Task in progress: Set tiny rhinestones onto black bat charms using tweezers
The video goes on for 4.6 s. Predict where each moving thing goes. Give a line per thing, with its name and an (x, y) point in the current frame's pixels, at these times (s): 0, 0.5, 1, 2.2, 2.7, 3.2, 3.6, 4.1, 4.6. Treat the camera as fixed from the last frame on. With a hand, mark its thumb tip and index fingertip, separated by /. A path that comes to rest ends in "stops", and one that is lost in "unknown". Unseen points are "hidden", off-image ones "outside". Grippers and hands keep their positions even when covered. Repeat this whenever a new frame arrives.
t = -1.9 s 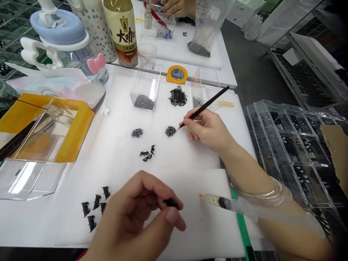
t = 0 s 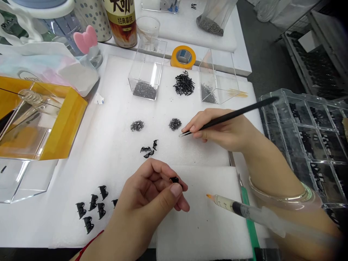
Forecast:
black tweezers: (231, 116) (211, 104) (211, 104) (236, 162) (206, 119) (204, 121) (203, 121) (201, 122) (200, 122)
black bat charm: (175, 180) (177, 180) (178, 180) (165, 170) (166, 168) (166, 167) (167, 167) stops
left hand: (183, 180)/(177, 179) (184, 180)/(177, 180) (183, 181)/(178, 180) (167, 166)/(166, 165) (168, 167)/(164, 168) (171, 168)/(163, 169) (172, 169)/(165, 168) (172, 170)/(164, 171) (171, 169)/(167, 168)
right hand: (193, 133)/(195, 132) (186, 125)/(190, 123) (187, 126)/(190, 124) (197, 167)/(191, 183) (185, 136)/(187, 135) (178, 141)/(185, 141) (176, 143)/(188, 143) stops

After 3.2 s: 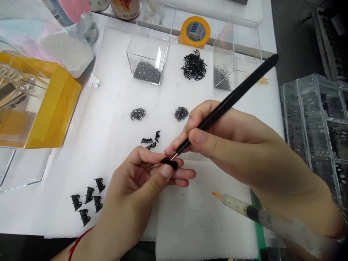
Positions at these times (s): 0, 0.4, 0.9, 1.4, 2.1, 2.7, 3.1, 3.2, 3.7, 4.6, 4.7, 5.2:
black tweezers: (225, 106) (224, 105) (221, 107) (220, 106) (222, 106) (221, 108) (223, 104) (235, 91) (175, 70) (175, 79) stops
black bat charm: (170, 163) (171, 163) (172, 165) (172, 166) (173, 166) (172, 167) (173, 169) (173, 169) (170, 170) (175, 173) stops
left hand: (176, 164)/(166, 164) (177, 165)/(168, 164) (177, 166)/(168, 167) (176, 165)/(171, 164) (175, 167)/(170, 167) (174, 167)/(169, 170) (175, 167)/(169, 169) (175, 166)/(168, 169) (179, 166)/(164, 171) (179, 171)/(170, 173) stops
right hand: (187, 132)/(196, 132) (184, 134)/(200, 135) (183, 133)/(201, 135) (182, 135)/(198, 136) (183, 134)/(197, 138) (184, 134)/(200, 140) (183, 136)/(196, 136) (190, 115)/(197, 119) (139, 100)/(144, 97) (140, 106)/(144, 106) stops

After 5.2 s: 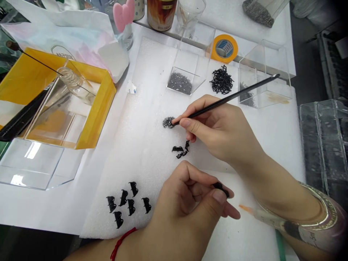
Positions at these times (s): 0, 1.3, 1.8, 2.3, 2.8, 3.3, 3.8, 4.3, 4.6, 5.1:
black tweezers: (225, 100) (228, 98) (228, 98) (230, 99) (230, 97) (230, 96) (232, 95) (228, 97) stops
right hand: (180, 119)/(184, 120) (186, 122)/(190, 120) (185, 122)/(189, 120) (184, 122)/(189, 121) (184, 121)/(190, 120) stops

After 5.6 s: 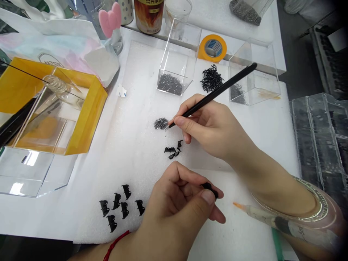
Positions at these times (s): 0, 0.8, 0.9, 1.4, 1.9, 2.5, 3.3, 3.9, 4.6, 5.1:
black tweezers: (212, 96) (212, 94) (212, 95) (225, 85) (265, 122) (273, 127) (278, 128) (273, 130) (265, 131) (260, 132)
black bat charm: (210, 188) (210, 189) (210, 189) (204, 183) (201, 183) (197, 183) (195, 181) (196, 182) (196, 181) (193, 183)
left hand: (215, 188)/(207, 189) (214, 189)/(206, 188) (214, 189)/(206, 188) (208, 181)/(200, 182) (215, 182)/(206, 182) (222, 186)/(207, 181) (207, 184)/(210, 182) (207, 184)/(209, 182) (207, 182)/(205, 181) (204, 183)/(205, 184)
right hand: (175, 119)/(179, 118) (176, 119)/(181, 118) (176, 119)/(180, 119) (188, 113)/(195, 113) (223, 154)/(235, 153) (227, 159)/(235, 163) (229, 159)/(239, 161) (231, 160)/(240, 162) (234, 154)/(232, 154) (231, 155)/(230, 155)

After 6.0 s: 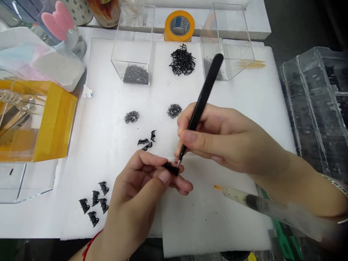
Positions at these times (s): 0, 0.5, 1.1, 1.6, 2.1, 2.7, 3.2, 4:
black tweezers: (200, 108) (191, 104) (254, 73) (234, 75) (231, 74) (232, 74) (237, 100) (232, 101)
black bat charm: (171, 168) (155, 141) (152, 144) stops
black bat charm: (84, 205) (84, 205) (84, 205) (110, 214) (160, 230) (175, 187) stops
left hand: (168, 168)/(167, 164) outside (91, 220)/(85, 200) unknown
right hand: (181, 135)/(189, 137) (155, 131)/(163, 132) (195, 99)/(201, 98) (196, 98)/(200, 95) (196, 97)/(199, 95) (197, 99)/(203, 95) (217, 137)/(218, 136) (213, 136)/(215, 133)

